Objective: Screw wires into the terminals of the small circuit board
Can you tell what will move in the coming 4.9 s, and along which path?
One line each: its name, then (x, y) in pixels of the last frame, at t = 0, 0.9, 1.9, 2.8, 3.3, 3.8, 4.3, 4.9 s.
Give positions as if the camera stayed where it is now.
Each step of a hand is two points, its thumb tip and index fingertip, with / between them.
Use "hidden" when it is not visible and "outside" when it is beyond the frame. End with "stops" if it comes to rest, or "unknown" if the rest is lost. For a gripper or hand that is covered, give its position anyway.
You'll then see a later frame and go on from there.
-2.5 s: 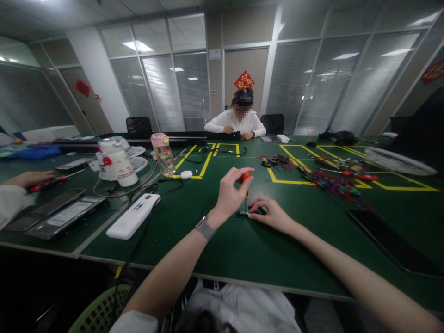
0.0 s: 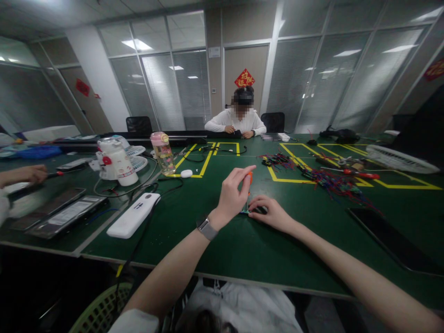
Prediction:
left hand: (250, 177)/(258, 169) (251, 177)/(257, 168) (254, 179)/(255, 174) (248, 175)/(254, 163) (248, 175)/(253, 163) (247, 173)/(252, 165) (245, 172)/(247, 163) (241, 170)/(242, 162)

